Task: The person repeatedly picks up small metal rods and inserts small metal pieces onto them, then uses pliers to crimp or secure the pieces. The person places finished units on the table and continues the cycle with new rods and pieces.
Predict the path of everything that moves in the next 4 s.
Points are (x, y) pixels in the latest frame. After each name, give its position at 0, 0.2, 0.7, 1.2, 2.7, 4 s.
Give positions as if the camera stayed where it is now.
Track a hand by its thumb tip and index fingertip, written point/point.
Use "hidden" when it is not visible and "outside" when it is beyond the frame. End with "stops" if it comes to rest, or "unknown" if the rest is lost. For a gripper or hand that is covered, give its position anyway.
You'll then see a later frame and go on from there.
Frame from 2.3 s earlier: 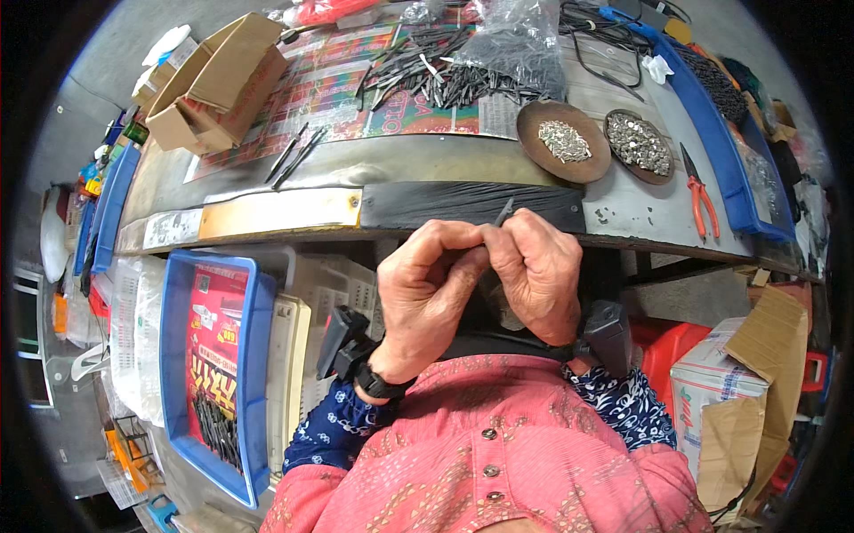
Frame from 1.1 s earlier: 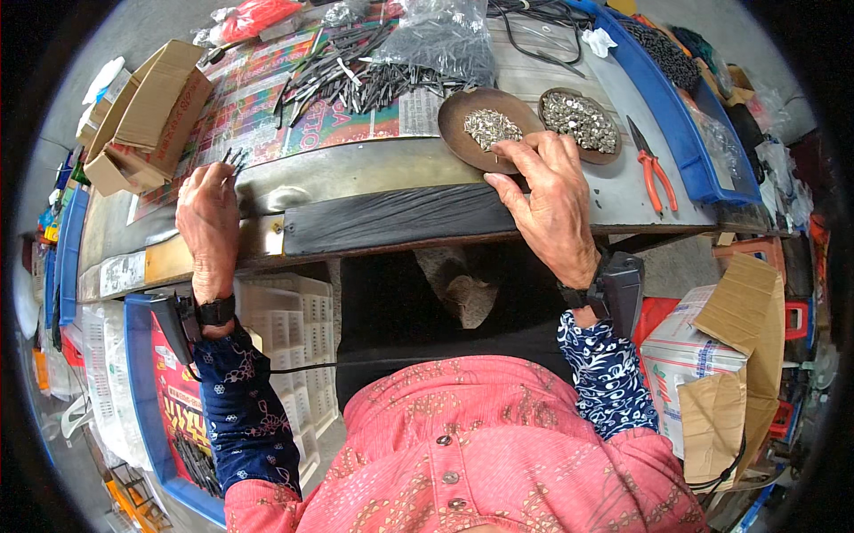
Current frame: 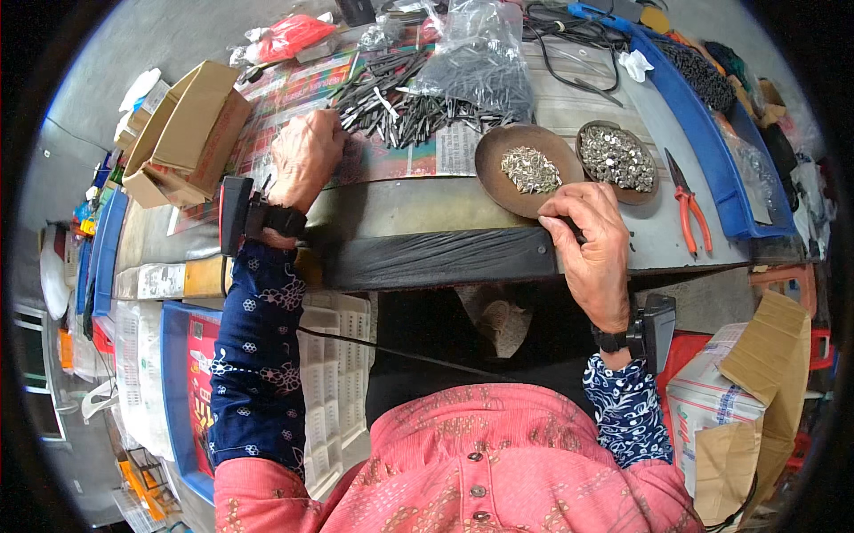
thin dark metal rod: hidden hidden hidden (437, 262) (476, 282) (487, 285)
small silver metal piece: hidden hidden (542, 222) (513, 243) (485, 279) (489, 280)
left hand: (342, 133)/(331, 131) (340, 129)/(330, 129) (369, 187)/(366, 177) (428, 244)/(422, 239) (483, 308)/(470, 290) (484, 298)/(486, 290)
right hand: (551, 219)/(551, 211) (553, 217)/(554, 209) (549, 227)/(552, 217) (528, 254)/(526, 241) (502, 280)/(500, 269) (494, 289)/(493, 272)

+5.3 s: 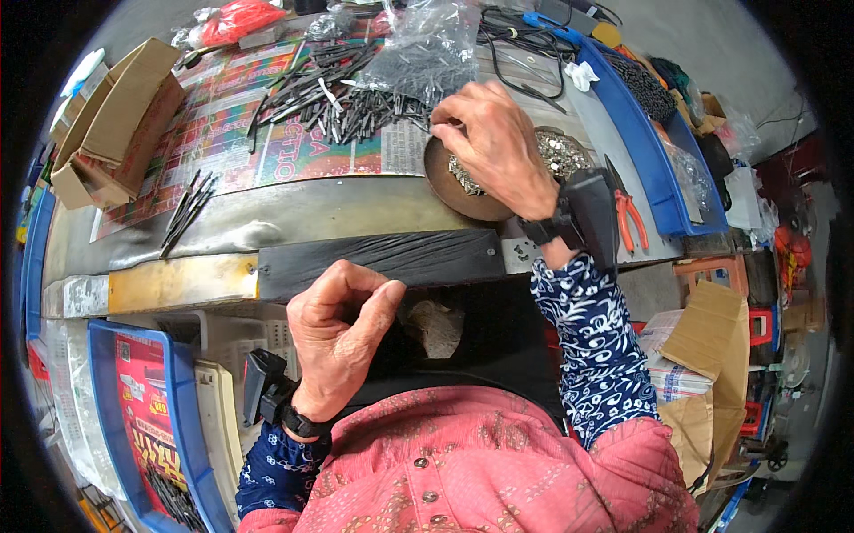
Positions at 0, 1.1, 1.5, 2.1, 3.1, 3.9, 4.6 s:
thin dark metal rod: hidden (393, 279) (411, 296) (450, 313) (454, 315) (442, 270) (427, 212)
left hand: (395, 285)/(385, 295) (390, 289)/(388, 296) (405, 304)/(403, 310) (441, 319)/(443, 319) (449, 325)/(442, 334) (434, 285)/(433, 284) (421, 235)/(424, 224)
right hand: (441, 126)/(444, 120) (421, 131)/(419, 113) (458, 258)/(456, 239) (472, 294)/(478, 274) (457, 291)/(472, 293) (572, 221)/(582, 214) (616, 208)/(634, 197)

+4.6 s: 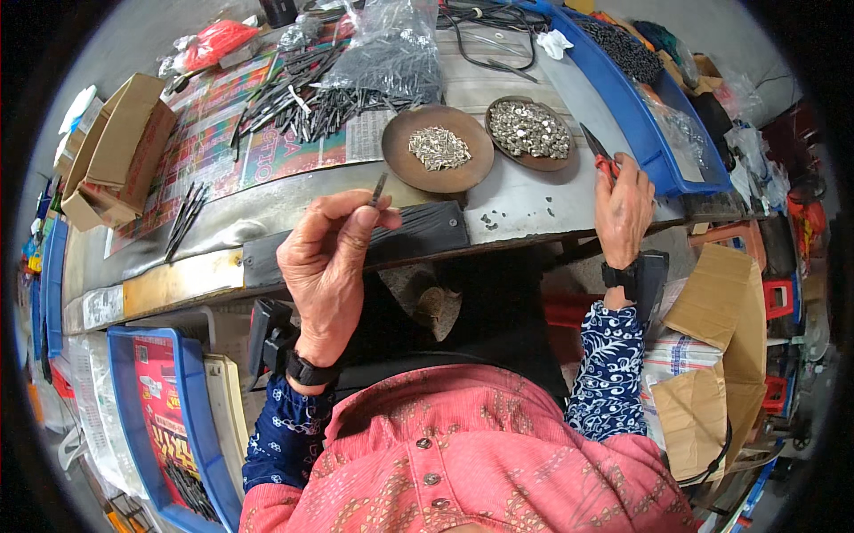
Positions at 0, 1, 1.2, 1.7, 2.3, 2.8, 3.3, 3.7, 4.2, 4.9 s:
orange-handled pliers: (604, 163) (410, 203) (562, 149) (563, 138) (600, 157) stops
thin dark metal rod: (378, 191) (389, 204) (388, 202) (385, 197) (398, 224) (418, 233) (425, 234) (429, 234) (428, 238) (426, 254)
small silver metal cap: hidden hidden hidden hidden hidden hidden hidden (433, 250) (418, 264) (417, 275)
left hand: (372, 213)/(377, 202) (379, 221)/(382, 214) (378, 218)/(383, 215) (374, 214)/(382, 212) (386, 238)/(392, 238) (403, 252)/(403, 239) (407, 263)/(411, 245) (412, 264)/(415, 249) (410, 274)/(415, 254) (399, 284)/(403, 271)
right hand: (602, 171)/(621, 159) (419, 221)/(429, 194) (477, 198)/(485, 169) (546, 161)/(565, 153) (595, 166)/(611, 166) (530, 175)/(539, 149) (536, 170)/(538, 159) (449, 251)/(448, 236) (430, 266)/(432, 252) (424, 272)/(449, 239)

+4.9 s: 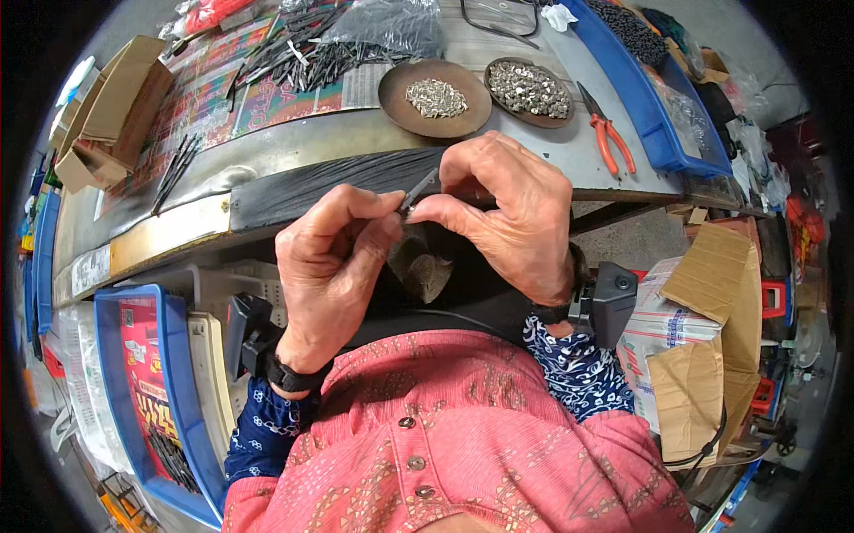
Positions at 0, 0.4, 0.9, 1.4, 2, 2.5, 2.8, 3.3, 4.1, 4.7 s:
thin dark metal rod: (418, 192) (404, 195) (395, 183) (399, 184) (394, 185) (387, 184) (386, 184) (382, 180) (384, 180) (286, 197)
small silver metal cap: (407, 213) (400, 210) (391, 206) (390, 204) (389, 201) hidden hidden hidden hidden hidden
left hand: (388, 223)/(393, 210) (377, 214)/(387, 201) (379, 218)/(380, 200) (380, 218)/(384, 201) (372, 218)/(378, 200) (363, 220)/(367, 205) (363, 223)/(366, 208) (360, 220)/(362, 212) (364, 220)/(367, 206) (264, 224)/(274, 209)
right hand: (415, 210)/(443, 174) (425, 209)/(429, 180) (411, 219)/(410, 188) (391, 207)/(409, 201) (373, 200)/(412, 124) (359, 200)/(394, 125) (358, 213)/(393, 142) (359, 200)/(389, 207) (360, 201)/(391, 206) (382, 181)/(411, 184)

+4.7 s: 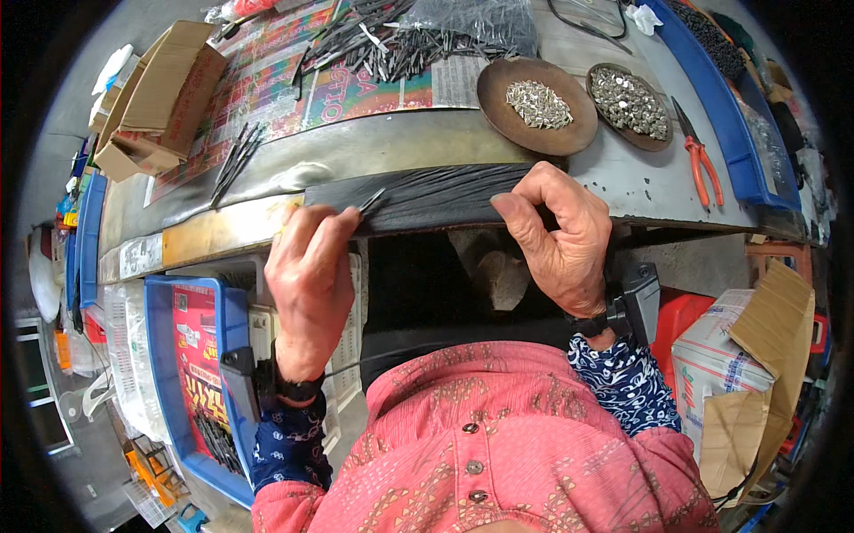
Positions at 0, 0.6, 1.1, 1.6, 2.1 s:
thin dark metal rod: (370, 203) (433, 181) (468, 210) (302, 169) (247, 144)
left hand: (344, 229)/(356, 215) (407, 209)/(410, 202) (441, 248)/(446, 231) (290, 194)/(290, 185) (240, 166)/(242, 159)
right hand: (488, 201)/(517, 205) (472, 232)/(497, 227) (445, 239)/(470, 236) (475, 216)/(501, 212) (551, 154)/(561, 132)

